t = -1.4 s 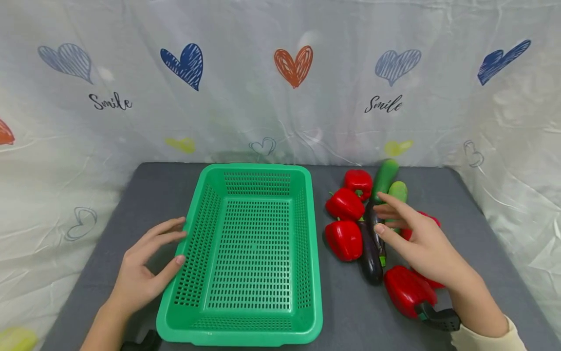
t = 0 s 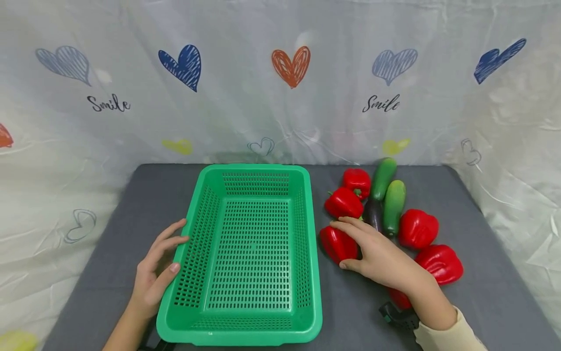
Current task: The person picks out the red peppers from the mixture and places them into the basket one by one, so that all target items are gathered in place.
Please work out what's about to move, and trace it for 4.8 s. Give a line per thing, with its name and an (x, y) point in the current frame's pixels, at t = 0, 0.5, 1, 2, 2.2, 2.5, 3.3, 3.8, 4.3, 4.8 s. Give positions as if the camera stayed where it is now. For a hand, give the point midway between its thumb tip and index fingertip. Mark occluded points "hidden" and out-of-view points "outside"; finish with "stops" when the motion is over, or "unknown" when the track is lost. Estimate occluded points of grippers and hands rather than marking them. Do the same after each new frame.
red bell pepper: (338, 244) (338, 244) (340, 235) (335, 216) (332, 217) (325, 219) (303, 230) (287, 244) (278, 255) (274, 264)
right hand: (332, 244) (332, 244) (335, 234) (332, 216) (328, 216) (321, 218) (299, 231) (282, 246) (271, 256) (265, 267)

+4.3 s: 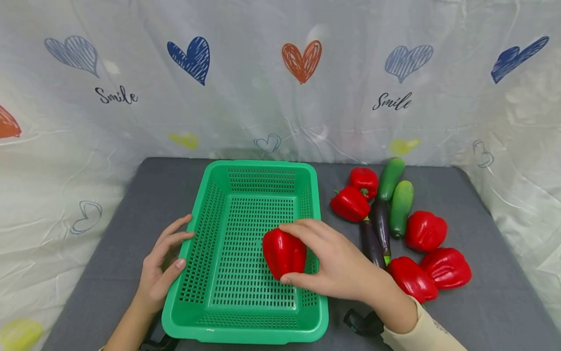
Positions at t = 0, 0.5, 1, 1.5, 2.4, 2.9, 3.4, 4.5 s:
red bell pepper: (284, 253) (280, 263) (278, 270) (283, 278) (286, 290) stops
right hand: (277, 254) (270, 265) (268, 273) (270, 281) (276, 286) (274, 284) (273, 284) (275, 273)

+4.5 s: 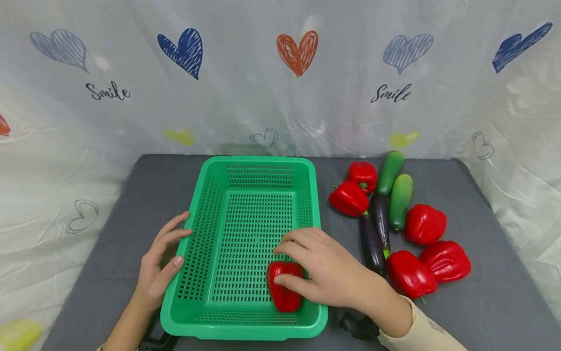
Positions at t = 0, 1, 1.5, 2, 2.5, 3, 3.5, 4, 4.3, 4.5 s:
right hand: (273, 270) (330, 252) (368, 258) (393, 270) (397, 278) (404, 285) (407, 278) (402, 279) stops

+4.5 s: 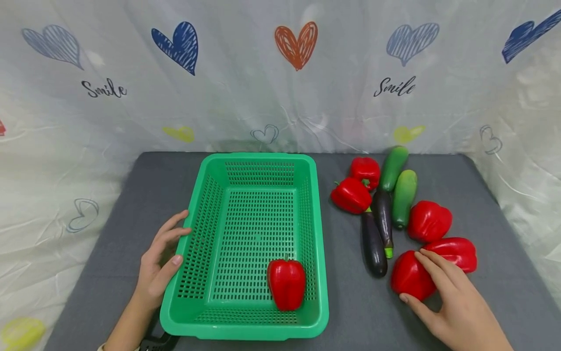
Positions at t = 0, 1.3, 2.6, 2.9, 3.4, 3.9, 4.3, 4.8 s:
red bell pepper: (415, 276) (407, 265) (363, 234) (346, 227) (326, 224) (312, 221) (301, 221) (296, 221)
right hand: (404, 280) (398, 266) (354, 234) (336, 230) (316, 227) (303, 226) (292, 223) (285, 224)

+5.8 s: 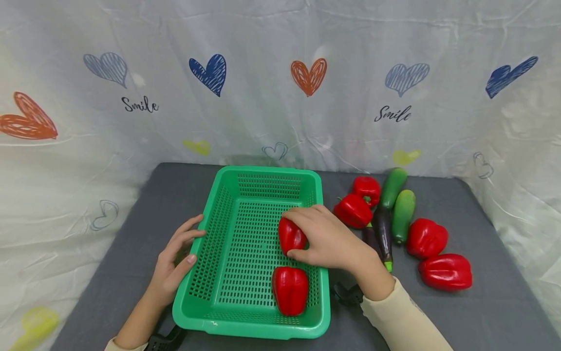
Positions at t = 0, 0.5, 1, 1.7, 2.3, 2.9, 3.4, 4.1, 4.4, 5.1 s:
right hand: (283, 236) (282, 241) (282, 243) (282, 243) (281, 242) (279, 235) (291, 218) (325, 200) (332, 199) (341, 206)

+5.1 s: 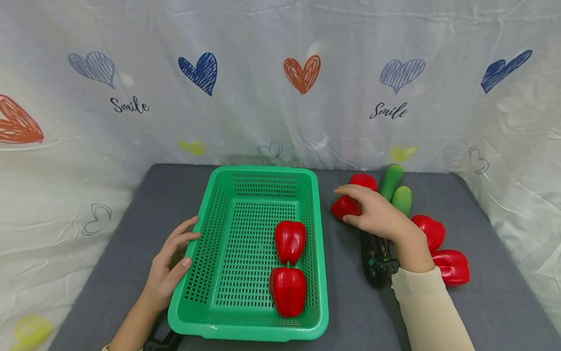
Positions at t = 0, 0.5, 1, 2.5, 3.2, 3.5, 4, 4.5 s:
red bell pepper: (348, 208) (348, 210) (346, 210) (344, 207) (344, 201) (344, 198) (342, 196) (340, 192)
right hand: (338, 205) (341, 207) (340, 209) (337, 205) (338, 198) (338, 195) (338, 191) (336, 187)

